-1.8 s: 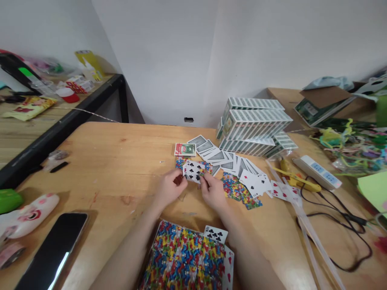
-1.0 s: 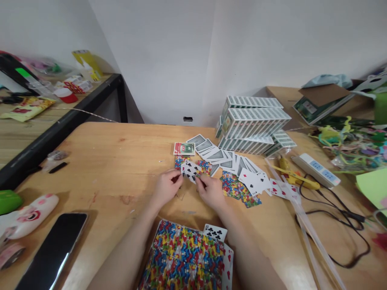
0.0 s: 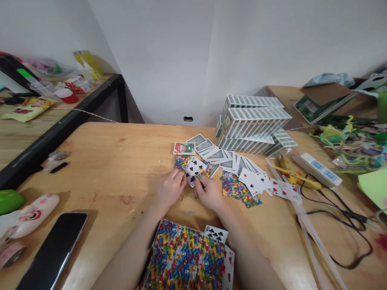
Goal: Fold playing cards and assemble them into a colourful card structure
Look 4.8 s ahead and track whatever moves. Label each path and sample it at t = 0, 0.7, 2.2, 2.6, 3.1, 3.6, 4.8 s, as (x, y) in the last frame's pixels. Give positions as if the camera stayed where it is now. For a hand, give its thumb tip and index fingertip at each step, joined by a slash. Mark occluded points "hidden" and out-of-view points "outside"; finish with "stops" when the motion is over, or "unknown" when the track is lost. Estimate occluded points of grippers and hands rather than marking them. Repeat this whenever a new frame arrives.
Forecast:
six of clubs playing card: (194, 171) (195, 174) (194, 188) (190, 180) (193, 188) (191, 187) (192, 179)
left hand: (184, 178)/(184, 182) (187, 174)/(189, 175) (193, 181)/(192, 181) (184, 171)/(184, 172) (190, 177)/(191, 178) (187, 175)/(189, 177) (191, 181)/(193, 179)
right hand: (195, 180)/(199, 192) (199, 178)/(201, 185) (200, 174)/(199, 177) (200, 173)/(199, 174) (196, 180)/(195, 181) (198, 184)/(195, 180) (199, 180)/(194, 179)

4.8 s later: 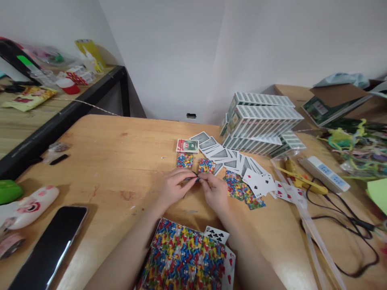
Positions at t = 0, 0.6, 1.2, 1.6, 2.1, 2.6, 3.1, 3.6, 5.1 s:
six of clubs playing card: (195, 178) (196, 177) (194, 178) (195, 178) (195, 179) (197, 178) (197, 183) (198, 173) (202, 171)
left hand: (195, 180)/(197, 178) (191, 182)/(197, 178) (186, 183)/(195, 175) (190, 181)/(196, 176) (187, 182)/(197, 177) (192, 179)/(194, 178) (189, 177)/(192, 176) (186, 168)/(189, 162) (200, 186)/(195, 161)
right hand: (202, 179)/(197, 178) (202, 180)/(197, 180) (204, 180)/(199, 180) (205, 179)/(201, 179) (205, 180)/(202, 180) (203, 179)/(200, 177) (205, 182)/(198, 178) (206, 172)/(203, 171) (209, 170)/(206, 162)

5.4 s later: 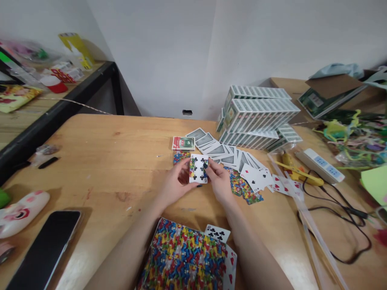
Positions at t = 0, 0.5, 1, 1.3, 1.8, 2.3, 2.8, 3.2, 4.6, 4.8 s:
six of clubs playing card: (199, 169) (199, 169) (197, 170) (197, 168) (198, 168) (198, 169) (197, 169) (193, 173) stops
left hand: (197, 184)/(190, 159) (198, 184)/(189, 160) (198, 184)/(190, 158) (197, 183)/(188, 158) (198, 182)/(189, 158) (198, 183)/(189, 159) (196, 180)/(190, 160) (187, 171)/(187, 157) stops
right hand: (206, 167)/(203, 158) (205, 167)/(202, 159) (205, 168)/(203, 160) (205, 168)/(210, 161) (206, 167)/(210, 162) (206, 166)/(211, 165) (205, 167)/(209, 165) (201, 171)/(203, 162) (201, 172)/(200, 160) (200, 173)/(198, 163)

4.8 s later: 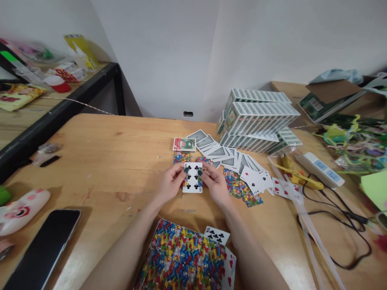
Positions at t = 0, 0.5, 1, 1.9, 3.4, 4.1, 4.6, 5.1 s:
six of clubs playing card: (193, 177) (192, 179) (193, 183) (193, 184) (188, 191) (183, 201) (183, 187) (183, 186)
left hand: (187, 172)/(191, 165) (187, 172)/(191, 165) (186, 174)/(192, 170) (185, 175)/(191, 172) (184, 178)/(192, 178) (186, 184)/(190, 189) (184, 175)/(188, 173) (188, 173)/(191, 176)
right hand: (200, 174)/(198, 164) (201, 172)/(199, 170) (202, 175)/(199, 171) (201, 176)/(197, 174) (198, 177)/(199, 187) (194, 189)/(189, 194) (191, 180)/(183, 184) (186, 182)/(182, 187)

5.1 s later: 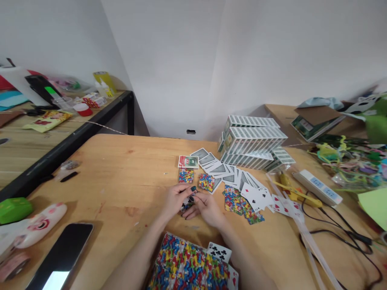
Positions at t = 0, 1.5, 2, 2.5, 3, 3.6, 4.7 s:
six of clubs playing card: (189, 201) (191, 194) (192, 192) (193, 192) (194, 194) (193, 194) (199, 190)
right hand: (191, 197)/(187, 202) (198, 196)/(194, 196) (198, 193)/(191, 190) (198, 192)/(192, 190) (196, 192)/(190, 190) (197, 197)/(190, 189) (205, 191)/(200, 188)

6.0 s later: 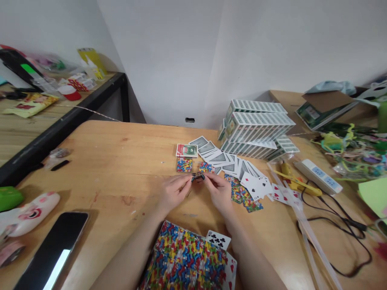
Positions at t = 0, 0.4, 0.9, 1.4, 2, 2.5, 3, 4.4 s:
left hand: (189, 183)/(195, 179) (189, 183)/(195, 178) (191, 185)/(196, 180) (186, 187)/(194, 177) (191, 181)/(191, 179) (186, 174)/(182, 173) (186, 175)/(184, 174) (188, 182)/(182, 180)
right hand: (205, 179)/(201, 175) (208, 181)/(202, 175) (203, 183)/(199, 180) (206, 184)/(201, 178) (205, 176)/(203, 173) (202, 178)/(203, 177) (202, 179)/(203, 180) (203, 180)/(205, 183)

